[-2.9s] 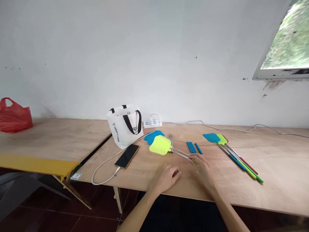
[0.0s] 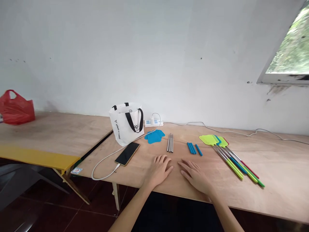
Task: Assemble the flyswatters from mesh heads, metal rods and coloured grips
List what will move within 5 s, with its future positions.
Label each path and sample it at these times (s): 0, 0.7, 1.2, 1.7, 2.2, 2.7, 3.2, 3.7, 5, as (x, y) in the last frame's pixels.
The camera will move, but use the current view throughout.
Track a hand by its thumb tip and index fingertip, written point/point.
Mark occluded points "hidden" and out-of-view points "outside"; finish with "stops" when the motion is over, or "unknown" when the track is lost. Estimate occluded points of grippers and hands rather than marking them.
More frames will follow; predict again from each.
metal rod: (173, 143) (173, 143) (177, 143) (182, 145) (183, 143) (181, 159) (187, 178) (175, 154) (174, 163)
metal rod: (171, 143) (171, 143) (174, 141) (177, 142) (180, 143) (179, 160) (185, 179) (173, 155) (173, 165)
blue grip: (191, 148) (191, 148) (191, 148) (191, 148) (191, 148) (191, 148) (191, 148) (191, 148) (194, 159)
blue grip: (189, 148) (189, 148) (189, 148) (189, 148) (189, 148) (189, 148) (189, 148) (189, 148) (192, 159)
left hand: (172, 167)/(172, 161) (174, 151)/(176, 147) (177, 151)/(173, 149) (178, 152)/(181, 151) (178, 151)/(181, 149) (183, 178)/(186, 174) (186, 182)/(185, 179) (176, 156)/(178, 156) (179, 162)/(178, 159)
right hand: (182, 171)/(177, 163) (194, 164)/(195, 155) (194, 164)/(194, 156) (194, 163)/(193, 156) (194, 163)/(192, 157) (194, 164)/(192, 157) (195, 164)/(192, 157) (194, 164)/(192, 157) (194, 164)/(190, 164)

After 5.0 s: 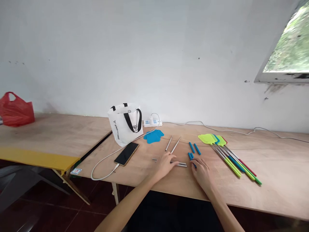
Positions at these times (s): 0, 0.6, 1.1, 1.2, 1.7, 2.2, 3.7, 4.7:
blue mesh head: (152, 137) (153, 136) (153, 137) (152, 138) (148, 152) (151, 147) (141, 157) (142, 159)
left hand: (178, 161)/(177, 159) (159, 142)/(154, 137) (159, 142)/(155, 136) (158, 144)/(155, 138) (156, 160)/(152, 151) (159, 151)/(155, 142) (151, 163)/(157, 151) (174, 167)/(176, 166)
right hand: (193, 163)/(189, 164) (182, 168)/(178, 167) (183, 168)/(178, 166) (183, 168)/(178, 166) (185, 167)/(179, 164) (187, 166)/(180, 163) (191, 162)/(187, 160) (197, 164)/(193, 158)

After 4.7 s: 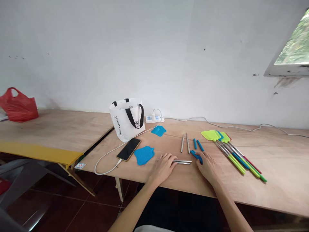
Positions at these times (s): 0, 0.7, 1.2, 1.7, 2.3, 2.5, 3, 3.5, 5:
metal rod: (177, 161) (175, 162) (172, 159) (171, 157) (171, 158) (169, 159) (168, 159) (166, 159) (170, 158)
blue grip: (198, 157) (196, 159) (197, 159) (197, 156) (189, 160) (185, 161) (182, 161) (181, 159) (185, 159)
left hand: (177, 163)/(178, 162) (176, 163)/(175, 163) (172, 161)/(171, 160) (171, 158)/(172, 159) (173, 160)/(174, 161) (174, 160)/(175, 162) (174, 160)/(175, 162) (176, 163)/(174, 163) (174, 160)/(175, 161)
right hand: (199, 160)/(195, 154) (193, 160)/(192, 156) (194, 159)/(193, 156) (194, 156)/(192, 155) (190, 159)/(186, 159) (187, 161)/(181, 160) (185, 162)/(180, 160) (189, 160)/(187, 160) (196, 157)/(192, 155)

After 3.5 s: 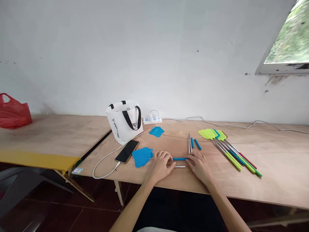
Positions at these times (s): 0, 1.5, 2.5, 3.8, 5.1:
metal rod: (164, 159) (169, 159) (171, 160) (174, 157) (172, 157)
metal rod: (174, 167) (175, 161) (171, 168) (174, 159) (173, 159)
blue grip: (179, 159) (183, 159) (183, 159) (186, 159) (189, 157)
blue grip: hidden (191, 154) (185, 167) (189, 161) (192, 160)
left hand: (175, 163)/(173, 163) (173, 160)/(174, 161) (174, 160)/(176, 162) (168, 161)/(174, 160) (173, 163)/(171, 167)
right hand: (187, 159)/(185, 159) (194, 156)/(190, 154) (188, 160)/(183, 159) (186, 160)/(184, 160) (182, 163)/(181, 165)

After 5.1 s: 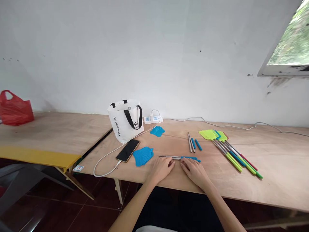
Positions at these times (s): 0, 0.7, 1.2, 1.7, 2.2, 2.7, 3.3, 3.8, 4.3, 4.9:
metal rod: (174, 159) (171, 159) (171, 159) (170, 166) (178, 162) (185, 161) (191, 162) (185, 166) (182, 167) (177, 166)
blue grip: (193, 160) (193, 160) (188, 161) (195, 167) (203, 170) (211, 171) (220, 172) (210, 172) (202, 166) (196, 166)
blue mesh head: (143, 156) (146, 155) (146, 153) (149, 150) (154, 147) (161, 151) (166, 153) (161, 159) (159, 168) (155, 167)
blue mesh head: hidden hidden hidden hidden (145, 153) (145, 153) (145, 153) (145, 153) (145, 152) (143, 141)
left hand: (173, 163)/(171, 166) (149, 155)/(150, 150) (146, 157)/(144, 145) (152, 146)/(149, 146) (152, 140)/(151, 140) (160, 143)/(157, 142) (165, 146)/(162, 148) (155, 145)/(156, 149) (146, 156)/(142, 147) (145, 138)/(143, 141)
right hand: (182, 163)/(182, 165) (182, 163)/(182, 166) (183, 163)/(181, 161) (173, 169)/(170, 165) (180, 163)/(175, 164) (183, 161)/(177, 158) (186, 161)/(179, 158) (179, 164)/(173, 162) (179, 166)/(172, 165) (170, 163)/(166, 162)

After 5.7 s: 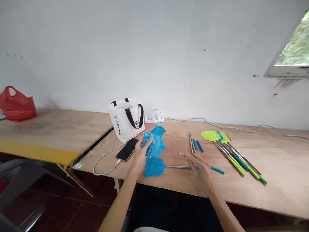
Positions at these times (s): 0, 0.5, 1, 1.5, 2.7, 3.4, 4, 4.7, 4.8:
metal rod: (188, 157) (189, 162) (193, 163) (195, 164) (176, 158) stops
blue grip: (216, 169) (218, 175) (226, 177) (233, 178) (194, 160) stops
blue mesh head: (153, 144) (163, 149) (167, 151) (168, 153) (155, 155) (156, 158) stops
left hand: (153, 138)/(152, 138) (162, 143)/(161, 144) (166, 144)/(163, 149) (167, 145)/(164, 150) (156, 153)/(152, 147) (154, 151)/(153, 148) (152, 150)/(154, 150) stops
right hand: (188, 159)/(182, 153) (188, 163)/(182, 158) (189, 164)/(182, 158) (192, 164)/(185, 160) (196, 160)/(190, 158) (201, 158)/(196, 157) (204, 158)/(198, 158) stops

